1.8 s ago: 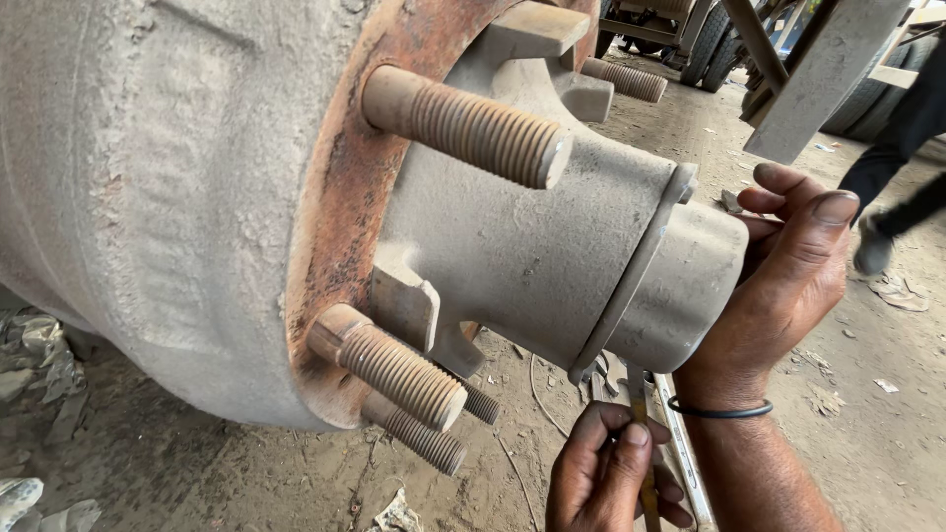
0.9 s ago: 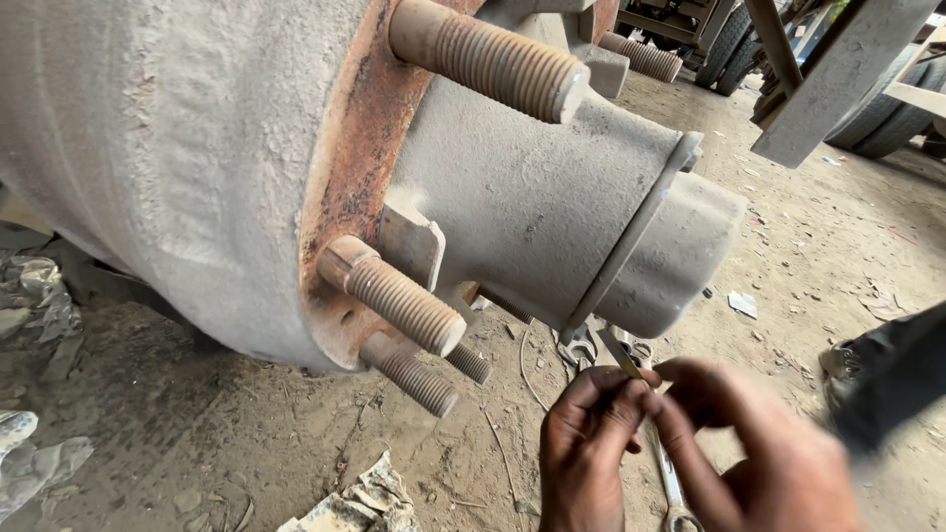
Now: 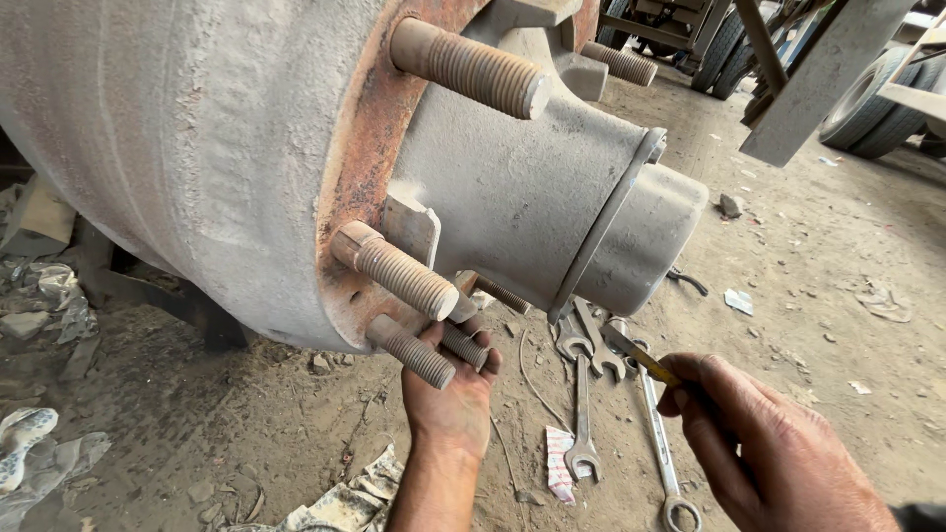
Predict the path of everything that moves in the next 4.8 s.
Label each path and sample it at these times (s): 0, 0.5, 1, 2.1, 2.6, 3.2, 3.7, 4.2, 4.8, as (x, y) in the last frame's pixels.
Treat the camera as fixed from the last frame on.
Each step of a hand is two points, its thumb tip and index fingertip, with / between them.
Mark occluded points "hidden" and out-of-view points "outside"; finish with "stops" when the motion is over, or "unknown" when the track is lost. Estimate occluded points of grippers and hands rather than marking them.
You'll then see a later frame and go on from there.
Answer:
yellow-handled scraper blade: (656, 368) (639, 347) (680, 339) (632, 284) (627, 276) (661, 293) (659, 296) (680, 293) (700, 285)
truck wheel hub with brake drum and studs: (372, 163) (380, 162) (382, 170) (360, 177) (361, 180) (355, 183) (356, 182) (357, 185) (366, 183)
left hand: (432, 326)/(455, 313) (430, 319)/(447, 312) (395, 329)/(425, 336) (377, 319)/(404, 338) (375, 317)/(405, 342) (378, 316)/(406, 340) (378, 319)/(409, 342) (381, 316)/(411, 344) (394, 321)/(414, 338)
right hand: (688, 411)/(673, 376) (692, 406)/(662, 374) (713, 390)/(689, 346) (683, 330)/(659, 291) (677, 334)/(650, 302) (687, 328)/(653, 298) (685, 335)/(653, 297) (698, 331)/(671, 291) (739, 336)/(722, 299)

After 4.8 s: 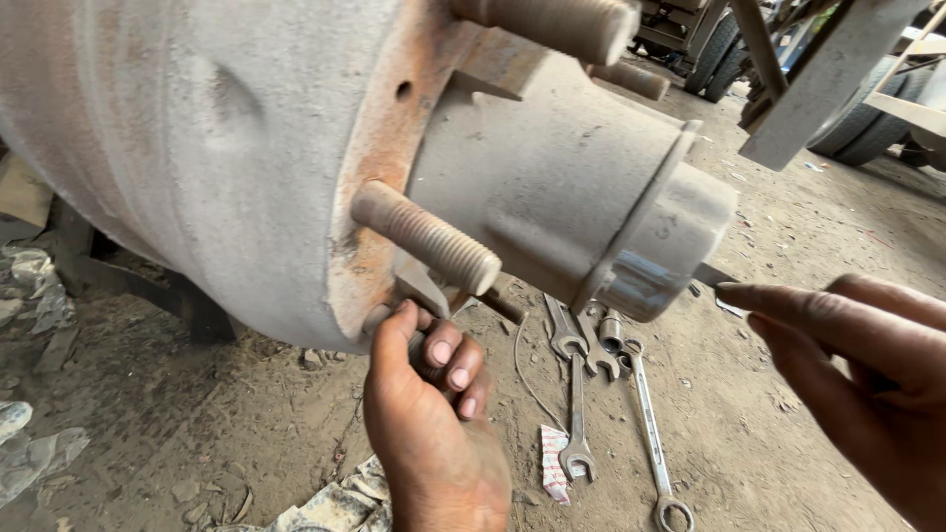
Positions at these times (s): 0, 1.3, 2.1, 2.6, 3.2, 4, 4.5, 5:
yellow-handled scraper blade: (718, 281) (687, 288) (685, 275) (651, 261) (699, 272) (707, 233) (691, 277) (712, 282)
right hand: (758, 334)/(741, 295) (720, 324)/(706, 306) (727, 324)/(707, 301) (697, 316)/(666, 288) (750, 327)/(724, 297) (754, 288)/(735, 247) (735, 317)/(735, 279) (733, 306)/(747, 279)

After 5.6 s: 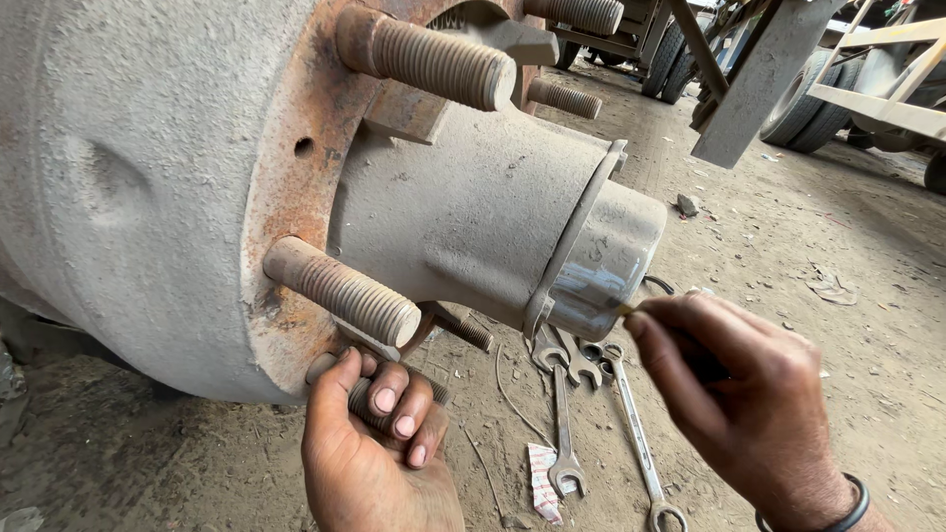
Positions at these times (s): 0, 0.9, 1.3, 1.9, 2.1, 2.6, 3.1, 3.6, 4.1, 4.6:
yellow-handled scraper blade: (624, 310) (632, 315) (626, 320) (623, 330) (670, 293) (631, 282) (651, 298) (624, 276) (624, 287) (659, 292)
right hand: (650, 325)/(647, 323) (631, 343)/(646, 330) (634, 340)/(653, 323) (651, 375)/(651, 340) (696, 328)/(697, 321) (658, 297)/(687, 268) (689, 328)/(703, 309) (672, 312)/(694, 298) (653, 305)/(676, 291) (683, 304)/(697, 285)

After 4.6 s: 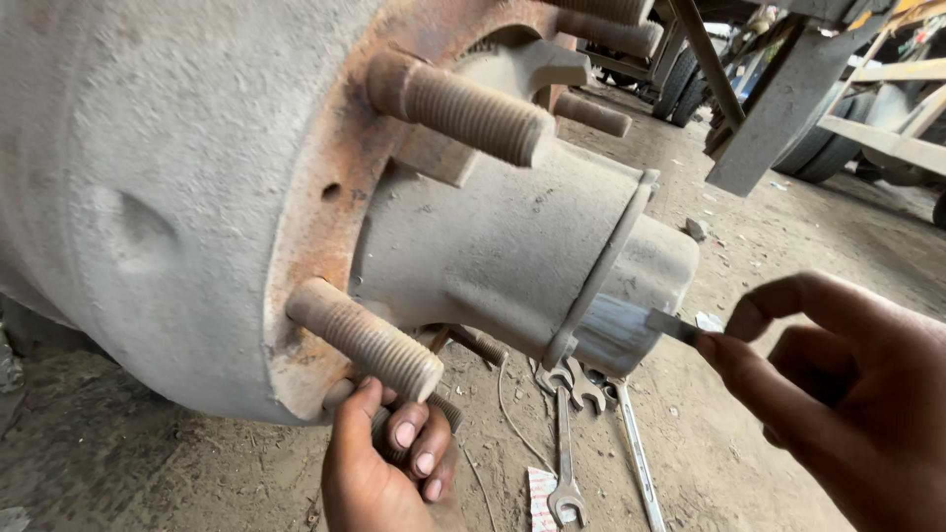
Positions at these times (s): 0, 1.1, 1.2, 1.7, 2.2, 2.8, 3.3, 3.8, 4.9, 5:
yellow-handled scraper blade: (683, 331) (625, 324) (636, 331) (631, 327) (645, 334) (673, 330) (661, 323) (620, 319) (663, 319) (637, 357)
truck wheel hub with brake drum and studs: (334, 219) (340, 217) (334, 218) (328, 212) (336, 215) (345, 210) (344, 211) (340, 203) (353, 203) (353, 205)
left hand: (363, 384)/(386, 396) (376, 380)/(407, 399) (373, 379)/(425, 357) (376, 374)/(401, 392) (375, 372)/(402, 400) (379, 376)/(406, 397) (374, 380)/(407, 393) (374, 377)/(401, 400) (380, 375)/(418, 379) (377, 377)/(415, 379)
right hand: (708, 346)/(723, 326) (638, 326)/(662, 315) (650, 346)/(662, 333) (655, 345)/(663, 341) (658, 342)/(672, 339) (706, 360)/(727, 356) (704, 363)/(718, 354) (629, 320)/(650, 302) (688, 333)/(712, 337) (644, 368)/(654, 353)

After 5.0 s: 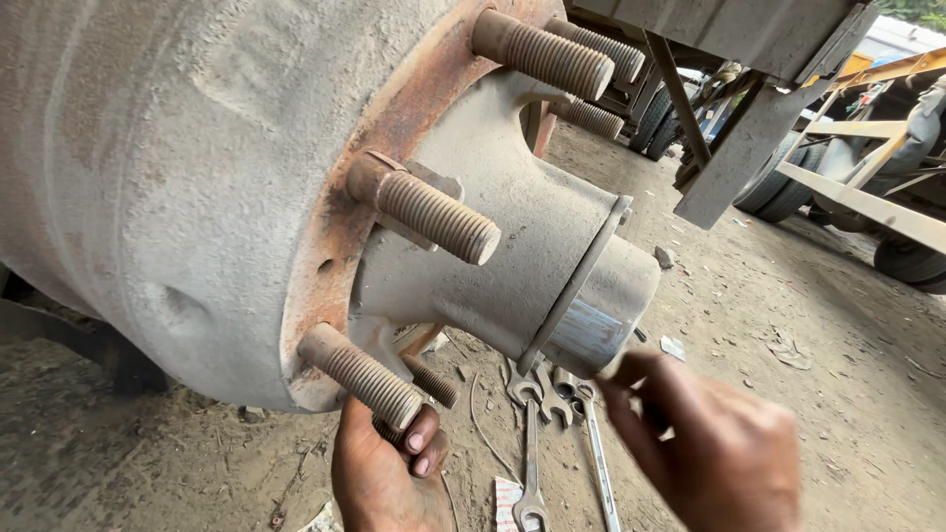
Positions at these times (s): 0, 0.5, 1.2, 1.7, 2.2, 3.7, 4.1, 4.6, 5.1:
yellow-handled scraper blade: (608, 371) (636, 349) (646, 325) (604, 375) (666, 336) (637, 337) (631, 338) (609, 327) (600, 332)
left hand: (360, 376)/(398, 381) (365, 376)/(405, 379) (360, 374)/(393, 394) (361, 377)/(400, 384) (364, 377)/(421, 376) (376, 387)/(401, 401) (376, 386)/(400, 399) (376, 388)/(397, 396) (378, 385)/(397, 391)
right hand: (613, 382)/(623, 369) (645, 372)/(653, 365) (665, 338)/(679, 330) (609, 391)/(622, 383) (695, 354)/(706, 352) (657, 348)/(677, 346) (642, 344)/(662, 343) (643, 353)/(668, 357) (644, 362)/(662, 360)

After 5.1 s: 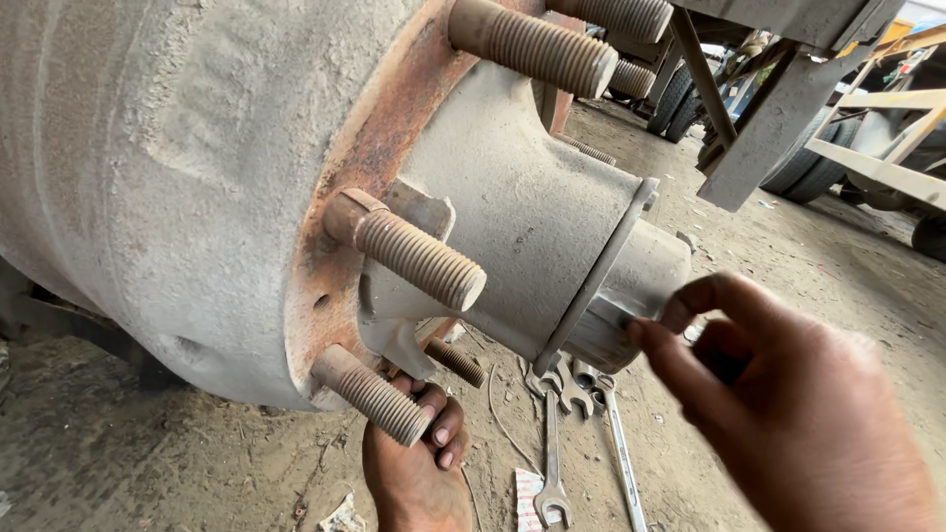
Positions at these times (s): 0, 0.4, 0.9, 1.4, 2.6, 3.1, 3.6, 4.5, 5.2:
yellow-handled scraper blade: (624, 322) (639, 315) (647, 326) (697, 306) (655, 313) (644, 303) (642, 292) (658, 295) (690, 298)
right hand: (673, 353)/(691, 350) (684, 345)/(708, 349) (669, 350)/(697, 353) (718, 314)/(733, 297) (688, 338)/(685, 314) (682, 331)/(673, 307) (690, 327)/(680, 308) (701, 333)/(703, 305) (722, 320)/(736, 288)

